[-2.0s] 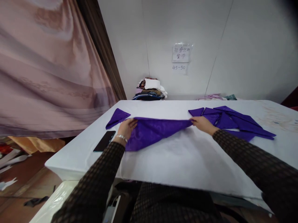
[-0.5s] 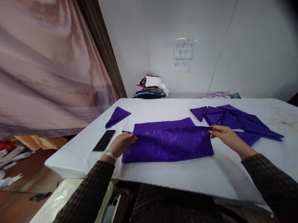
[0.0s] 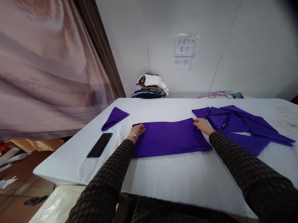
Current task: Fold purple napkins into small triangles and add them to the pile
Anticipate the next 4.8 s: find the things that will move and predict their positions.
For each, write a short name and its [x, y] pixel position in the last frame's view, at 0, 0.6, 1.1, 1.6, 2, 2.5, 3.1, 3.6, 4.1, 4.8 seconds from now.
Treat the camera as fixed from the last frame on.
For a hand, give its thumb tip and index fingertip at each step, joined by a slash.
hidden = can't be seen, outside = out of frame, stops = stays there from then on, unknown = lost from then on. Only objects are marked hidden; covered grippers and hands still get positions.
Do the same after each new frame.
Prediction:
purple cloth napkin: [168, 138] [166, 138] [167, 134] [169, 133] [171, 117] [173, 143] [171, 142] stops
left hand: [144, 124]/[143, 126] [146, 158]/[150, 151] [131, 140]/[137, 134] [128, 120]/[132, 121] [128, 129]/[135, 123] [153, 159]/[156, 149] [165, 154]/[164, 144] [165, 155]/[164, 145] [164, 152]/[156, 144] [147, 141]/[138, 135]
right hand: [194, 123]/[192, 122] [189, 152]/[182, 144] [206, 137]/[196, 133] [208, 114]/[204, 116] [220, 117]/[210, 114] [189, 159]/[181, 150] [214, 155]/[214, 145] [167, 162]/[165, 147] [198, 155]/[197, 143] [194, 150]/[194, 141]

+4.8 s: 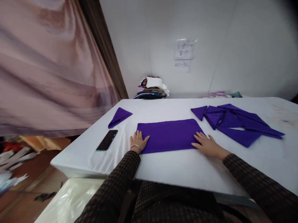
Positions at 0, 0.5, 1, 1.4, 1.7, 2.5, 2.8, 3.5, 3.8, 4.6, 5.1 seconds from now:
left hand: [148, 136]/[141, 132] [147, 135]/[139, 131] [151, 130]/[145, 126] [151, 125]/[146, 122] [137, 126]/[132, 124] [139, 127]/[133, 125] [138, 125]/[137, 122] [139, 130]/[133, 126] [154, 143]/[149, 135] [163, 139]/[157, 131] [154, 143]/[147, 136]
right hand: [192, 143]/[192, 136] [166, 132]/[166, 125] [188, 125]/[190, 120] [188, 125]/[190, 120] [189, 125]/[191, 120] [188, 121]/[191, 118] [191, 122]/[194, 119] [192, 122]/[194, 119] [176, 127]/[179, 121] [199, 141]/[200, 133] [200, 143]/[201, 134]

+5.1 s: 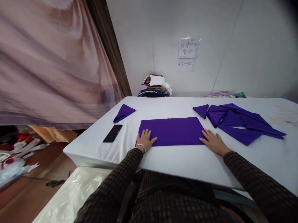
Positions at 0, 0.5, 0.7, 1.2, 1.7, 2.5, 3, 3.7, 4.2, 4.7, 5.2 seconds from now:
purple cloth napkin: [172, 131] [172, 131] [172, 131] [172, 131] [172, 131] [172, 131] [172, 131] [172, 131] [171, 129] [179, 125] [189, 126]
left hand: [156, 137]/[150, 131] [158, 142]/[153, 134] [156, 142]/[152, 135] [164, 126]/[160, 121] [163, 125]/[158, 121] [159, 135]/[156, 129] [146, 139]/[142, 132] [152, 144]/[149, 134] [137, 144]/[142, 139] [150, 127]/[155, 126] [182, 138]/[184, 132]
right hand: [201, 139]/[202, 132] [179, 144]/[178, 133] [193, 145]/[192, 135] [167, 130]/[168, 123] [186, 122]/[188, 118] [173, 133]/[174, 125] [203, 140]/[203, 132] [195, 147]/[193, 136] [185, 150]/[182, 137] [148, 138]/[155, 123] [197, 132]/[198, 130]

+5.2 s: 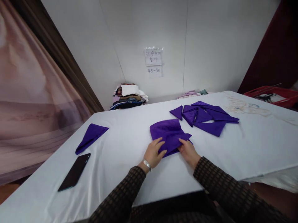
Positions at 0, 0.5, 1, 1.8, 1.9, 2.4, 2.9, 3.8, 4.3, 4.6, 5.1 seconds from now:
purple cloth napkin: [169, 136] [168, 137] [170, 136] [166, 140] [165, 142] [161, 142] [161, 140] [161, 141] [163, 140] [162, 140] [161, 142]
left hand: [165, 150]/[166, 142] [163, 156]/[165, 149] [161, 156]/[164, 153] [151, 158]/[155, 155] [148, 158]/[151, 155] [141, 155]/[142, 154] [139, 155]/[141, 153] [140, 155]/[142, 151] [140, 153]/[144, 150] [141, 152]/[143, 148] [139, 155]/[141, 148]
right hand: [178, 138]/[179, 135] [186, 137]/[185, 136] [189, 139]/[187, 135] [188, 147]/[186, 146] [186, 149]/[184, 149] [179, 156]/[178, 157] [176, 150]/[174, 151] [175, 130]/[176, 130] [178, 128]/[177, 126] [177, 126]/[176, 125] [179, 128]/[177, 125]

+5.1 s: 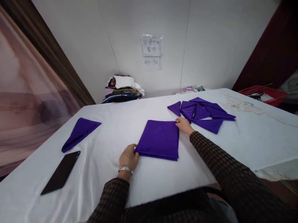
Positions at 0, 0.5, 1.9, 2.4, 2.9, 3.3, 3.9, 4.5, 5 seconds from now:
left hand: [135, 152]/[137, 145] [135, 153]/[137, 145] [133, 154]/[140, 151] [134, 154]/[140, 151] [134, 152]/[140, 149] [134, 151]/[138, 148] [129, 149]/[133, 144] [148, 163]/[151, 159] [148, 165]/[153, 163]
right hand: [177, 125]/[175, 122] [177, 127]/[176, 123] [146, 137]/[143, 130] [155, 123]/[155, 118] [176, 156]/[170, 151] [175, 163]/[170, 161] [162, 168]/[160, 169] [178, 135]/[176, 135] [179, 139]/[177, 139]

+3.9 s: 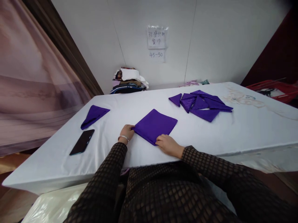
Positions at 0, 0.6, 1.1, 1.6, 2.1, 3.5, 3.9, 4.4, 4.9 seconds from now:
left hand: [132, 130]/[136, 127] [147, 141]/[150, 138] [147, 142]/[151, 142] [155, 142]/[159, 137] [147, 142]/[151, 139] [156, 139]/[156, 142] [157, 139]/[157, 136] [157, 146]/[157, 145] [157, 141]/[158, 142]
right hand: [158, 144]/[156, 146] [175, 122]/[173, 122] [175, 125]/[174, 126] [178, 132]/[170, 130] [171, 143]/[164, 140] [161, 139]/[161, 140] [161, 137]/[161, 139] [161, 134]/[160, 136] [160, 139]/[158, 140]

